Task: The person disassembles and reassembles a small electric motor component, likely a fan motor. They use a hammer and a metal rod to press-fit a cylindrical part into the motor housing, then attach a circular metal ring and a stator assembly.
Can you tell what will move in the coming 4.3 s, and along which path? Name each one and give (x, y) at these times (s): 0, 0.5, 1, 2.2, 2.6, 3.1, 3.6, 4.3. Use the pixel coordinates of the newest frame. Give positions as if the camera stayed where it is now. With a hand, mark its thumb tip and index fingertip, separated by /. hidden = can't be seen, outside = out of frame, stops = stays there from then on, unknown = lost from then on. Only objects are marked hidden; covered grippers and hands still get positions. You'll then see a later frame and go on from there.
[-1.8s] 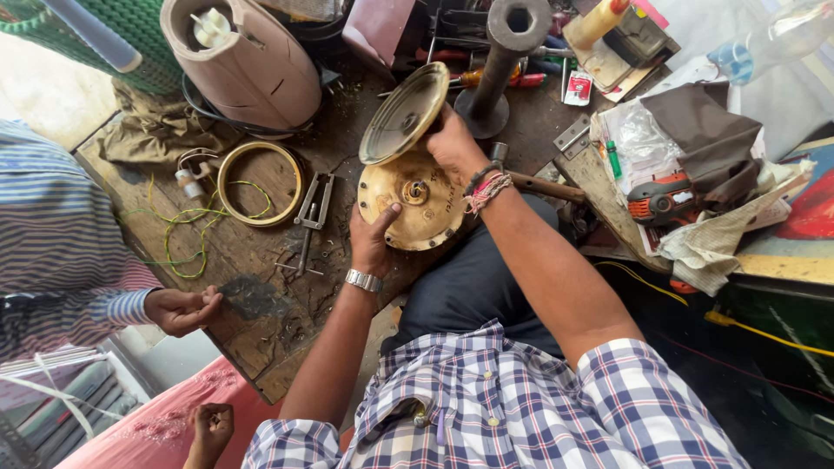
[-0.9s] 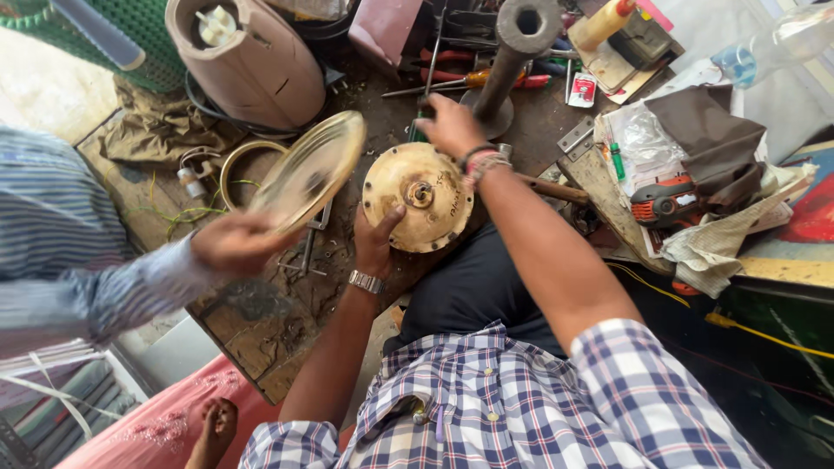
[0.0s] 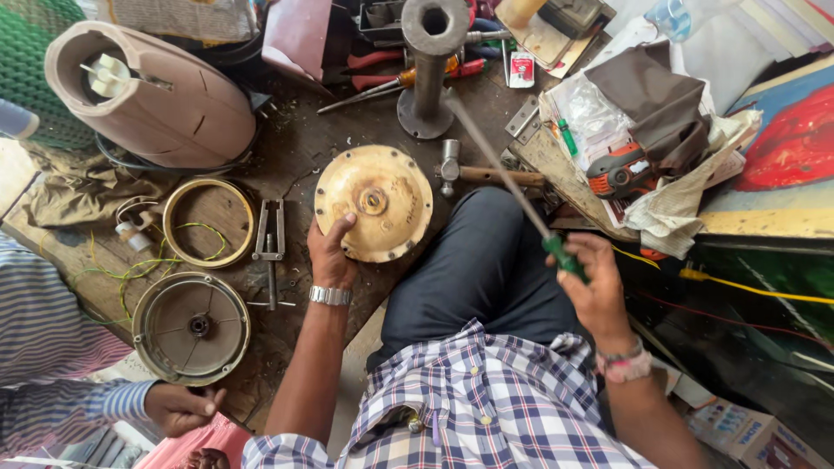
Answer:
cream motor housing with stator: (374, 203) (379, 187) (372, 183) (369, 175) (371, 178) (372, 181) (368, 182) (365, 205)
long green-handled screwdriver: (515, 190) (518, 97) (510, 74) (522, 6) (509, 7) outside (488, 93) (488, 93)
short steel tube: hidden hidden hidden hidden hidden hidden (515, 21) (431, 208)
left hand: (351, 216)/(339, 198) (357, 196)/(338, 177) (351, 196)/(322, 177) (348, 185)/(319, 166) (349, 188)/(318, 169) (352, 190)/(319, 171) (347, 191)/(309, 170) (380, 204)/(376, 189)
right hand: (559, 271)/(569, 238) (536, 137)/(545, 104) (521, 120)/(522, 93) (484, 43)/(480, 26) (456, 65)/(456, 36) (456, 68)/(463, 32) (513, 35)/(513, 12) (442, 212)/(441, 182)

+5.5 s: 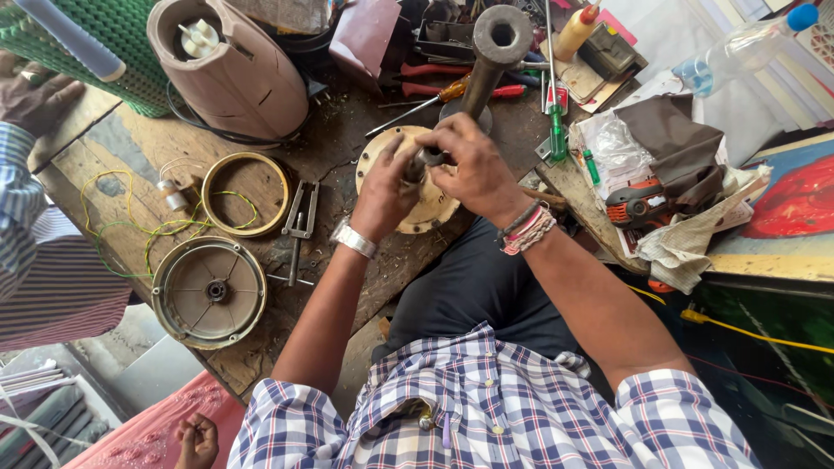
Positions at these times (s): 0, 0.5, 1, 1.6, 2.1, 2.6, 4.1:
short steel tube: (425, 159) (411, 158) (413, 169) (410, 181) (411, 178) stops
wooden-handled ball-peen hammer: hidden (508, 183) (510, 184) (551, 152) (551, 141) (568, 150) (460, 181)
left hand: (418, 185)/(416, 140) (426, 177)/(417, 158) (424, 183)/(417, 162) (424, 193)/(419, 171) stops
right hand: (431, 167)/(420, 138) (514, 189)/(522, 168) (539, 202)/(528, 175) (540, 220)/(558, 166) (532, 208)/(552, 172) (548, 219)/(561, 172) (472, 215)/(475, 179)

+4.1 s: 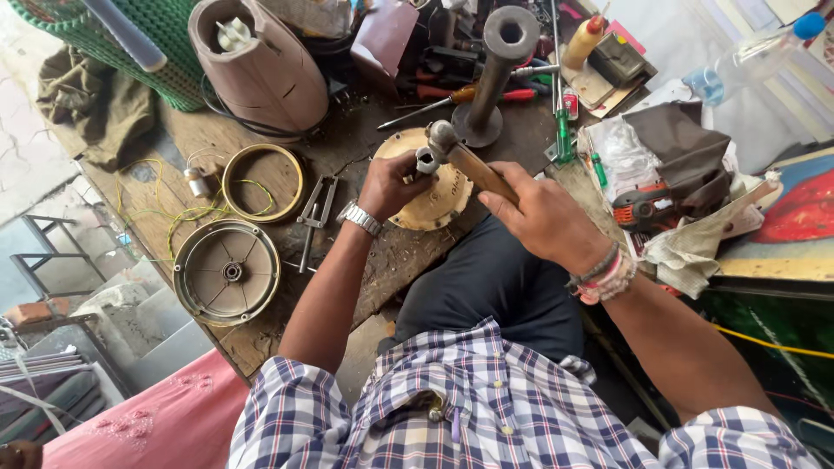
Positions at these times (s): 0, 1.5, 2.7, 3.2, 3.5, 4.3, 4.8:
cream motor housing with stator: (425, 184) (425, 184) (425, 184) (437, 184) (435, 185) (470, 194) (459, 195)
short steel tube: (425, 162) (418, 182) (363, 258) (389, 263) stops
wooden-handled ball-peen hammer: (472, 167) (451, 169) (524, 174) (544, 166) stops
left hand: (433, 181)/(431, 163) (426, 191)/(428, 169) (372, 268)/(359, 261) (440, 184)/(384, 140) (426, 161)/(395, 147) (443, 166)/(480, 185) (437, 169)/(466, 177)
right hand: (482, 197)/(487, 164) (481, 192)/(488, 156) (543, 202)/(542, 165) (474, 251)/(474, 229) (484, 243)/(488, 219) (477, 246)/(502, 168) (522, 206)/(503, 232)

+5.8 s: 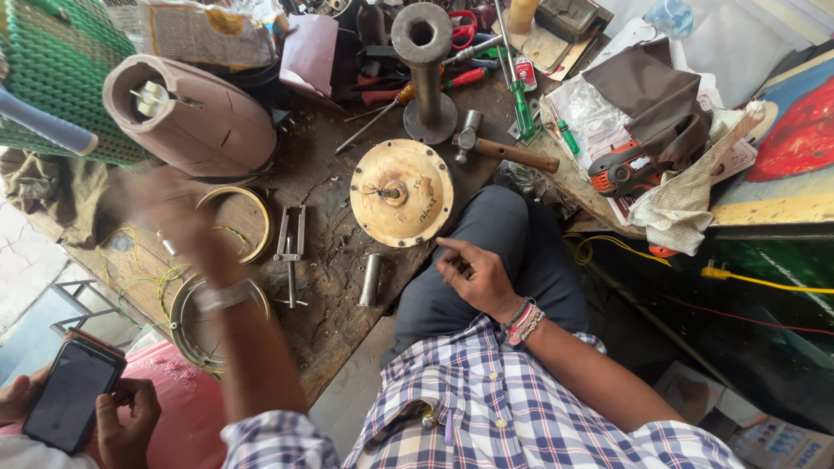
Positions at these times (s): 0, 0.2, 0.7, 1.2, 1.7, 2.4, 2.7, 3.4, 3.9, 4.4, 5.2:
brass-coloured metal ring: (236, 224) (236, 224) (236, 224) (236, 224) (236, 224) (236, 224) (236, 224) (231, 227) (230, 223) (371, 254) (526, 243)
left hand: (168, 191)/(151, 169) (41, 303)/(24, 296) (149, 381)/(124, 383) (127, 368)/(63, 380) (139, 307)/(30, 315) (177, 264)/(52, 243) (212, 243)/(123, 232) (272, 233)/(186, 185) (268, 220)/(179, 184) (405, 318)/(321, 200) (399, 204)/(341, 176)
right hand: (440, 268)/(438, 243) (439, 262)/(437, 237) (445, 258)/(445, 231) (446, 255)/(446, 230) (442, 251)/(444, 227) (442, 249)/(443, 225) (440, 252)/(441, 229) (443, 263)/(441, 243) (444, 261)/(443, 239) (461, 257)/(409, 214) (568, 286)/(519, 193)

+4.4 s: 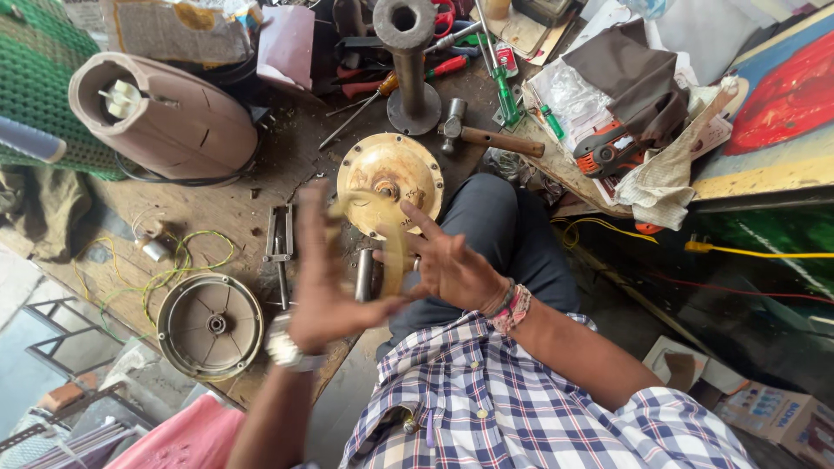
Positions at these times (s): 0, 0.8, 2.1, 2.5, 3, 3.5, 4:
cream motor housing with stator: (390, 184) (385, 195) (383, 198) (372, 212) (365, 210) (380, 209) (380, 216)
brass-coloured metal ring: (365, 248) (513, 235) (388, 207) (371, 216) (360, 217) (373, 219) (378, 223)
left hand: (405, 307)/(313, 191) (390, 195)/(329, 170) (348, 191)/(380, 176) (347, 211)/(376, 179) (332, 210)/(380, 191) (350, 194)/(378, 168) (361, 196)/(383, 172)
right hand: (458, 242)/(401, 203) (567, 263)/(511, 175) (390, 254)/(390, 139) (365, 278)/(381, 160) (381, 298)/(391, 229) (375, 294)/(356, 179) (375, 289)/(357, 180)

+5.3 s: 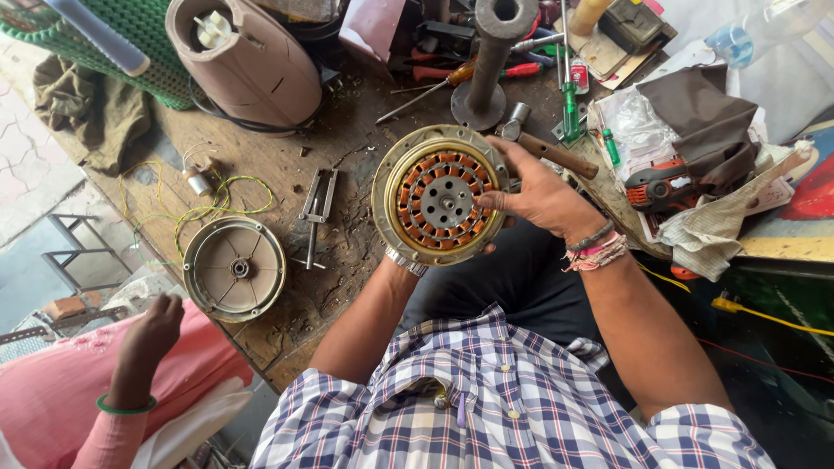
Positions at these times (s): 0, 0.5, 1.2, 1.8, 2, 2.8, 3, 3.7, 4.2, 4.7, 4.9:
cream motor housing with stator: (440, 195) (438, 187) (452, 182) (420, 153) (423, 162) (418, 167) stops
brass-coloured metal ring: (443, 197) (456, 184) (506, 173) (683, 123) (687, 137) (674, 137) stops
short steel tube: hidden hidden hidden (398, 244) (398, 244) (400, 240) (397, 237) (345, 170) (398, 166) (415, 160) (422, 153)
left hand: (415, 170)/(478, 173) (426, 157)/(462, 143) (438, 155)/(469, 143) (405, 131)/(394, 106) (427, 142)/(409, 110) (409, 249)/(387, 238) (405, 246)/(386, 239) (333, 170)/(335, 158) (408, 173)/(397, 152) (428, 172)/(415, 149) (432, 165)/(426, 140)
right hand: (477, 202)/(485, 138) (424, 246)/(462, 128) (448, 243)/(490, 136) (609, 157)/(656, 72) (627, 161)/(664, 93) (542, 159)/(543, 145) (536, 162)/(534, 143) (422, 187)/(421, 179) (426, 188)/(425, 183) (547, 168)/(548, 145) (553, 166)/(547, 149)

